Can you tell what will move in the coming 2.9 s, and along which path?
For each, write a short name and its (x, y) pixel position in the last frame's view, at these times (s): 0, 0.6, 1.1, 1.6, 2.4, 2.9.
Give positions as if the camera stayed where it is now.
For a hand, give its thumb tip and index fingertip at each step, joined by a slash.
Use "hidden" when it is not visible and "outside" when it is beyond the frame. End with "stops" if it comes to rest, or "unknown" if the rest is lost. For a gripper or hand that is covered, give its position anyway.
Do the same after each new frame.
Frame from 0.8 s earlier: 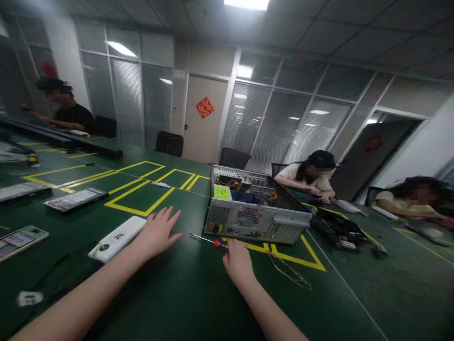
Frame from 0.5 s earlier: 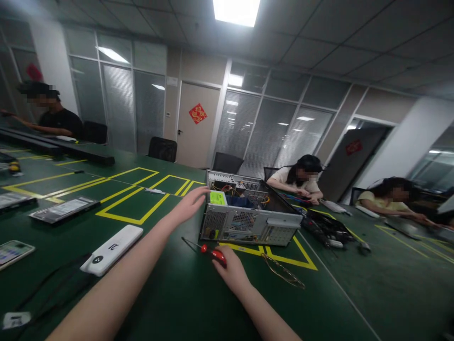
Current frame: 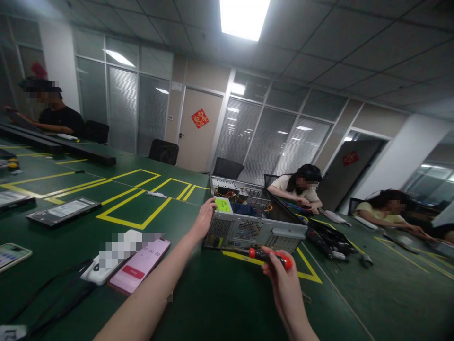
red and black screwdriver: (258, 254) (242, 253) (227, 258) (226, 258) (229, 249) (228, 250)
right hand: (268, 245)/(274, 250) (239, 274)/(235, 264) (228, 280)/(219, 267) (224, 278)/(218, 265) (235, 271)/(228, 254) (234, 270)/(226, 256)

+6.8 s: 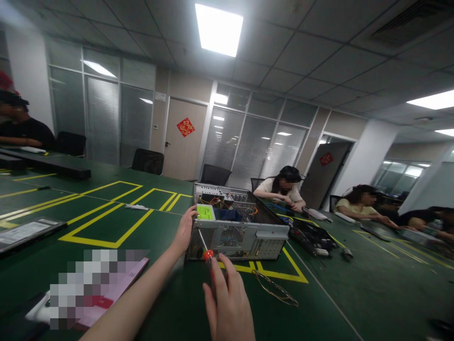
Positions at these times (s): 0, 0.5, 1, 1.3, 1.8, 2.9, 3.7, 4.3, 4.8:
right hand: (212, 285)/(204, 260) (206, 287)/(202, 267) (211, 289)/(205, 264) (213, 287)/(206, 259) (215, 285)/(207, 258) (208, 284)/(210, 265) (204, 292)/(199, 276) (210, 286)/(207, 261) (206, 289)/(199, 272)

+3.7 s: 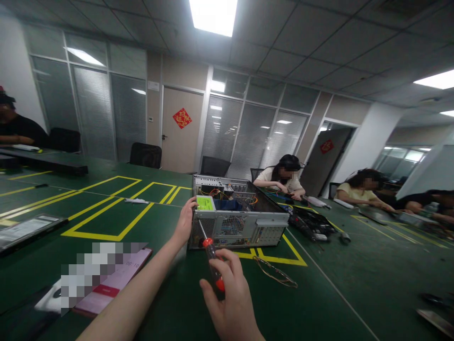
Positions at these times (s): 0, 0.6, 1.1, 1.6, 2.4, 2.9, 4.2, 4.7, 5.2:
red and black screwdriver: (210, 250) (211, 251) (210, 252) (210, 252) (211, 251) (211, 251) (213, 252) (215, 253) (231, 273)
right hand: (208, 277)/(202, 264) (213, 272)/(210, 250) (209, 275)/(202, 259) (209, 272)/(203, 258) (216, 270)/(204, 259) (216, 270)/(205, 260) (214, 271)/(207, 260) (216, 270)/(211, 256) (239, 281)/(229, 270)

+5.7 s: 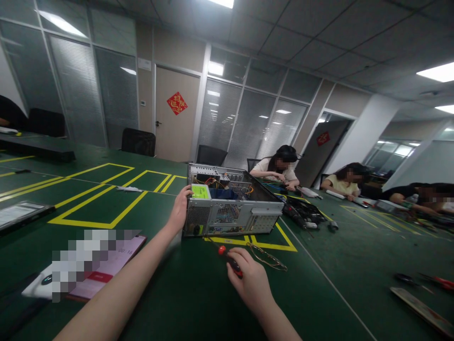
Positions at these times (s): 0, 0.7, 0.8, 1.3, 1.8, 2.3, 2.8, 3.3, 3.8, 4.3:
red and black screwdriver: (226, 254) (225, 254) (225, 254) (217, 258) (213, 262) (214, 260) stops
right hand: (230, 265)/(222, 256) (230, 265)/(222, 256) (230, 265)/(221, 256) (216, 275)/(211, 268) (210, 285)/(201, 271) (214, 282)/(204, 259) (213, 277)/(206, 257) (214, 276)/(209, 257) (216, 276)/(211, 253) (215, 278)/(210, 252)

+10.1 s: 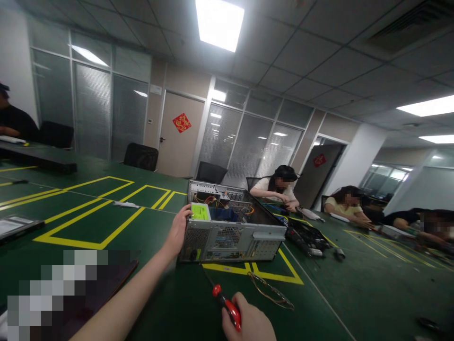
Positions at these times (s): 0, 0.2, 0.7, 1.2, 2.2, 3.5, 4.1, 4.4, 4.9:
red and black screwdriver: (220, 295) (220, 289) (231, 270) (208, 266) (205, 265) (203, 272) stops
right hand: (228, 309)/(227, 316) (228, 304)/(222, 311) (245, 286)/(238, 276) (216, 295)/(202, 286) (212, 296)/(203, 273) (194, 282)/(200, 306) (196, 276)/(201, 302) (197, 274)/(193, 285) (198, 275)/(194, 287)

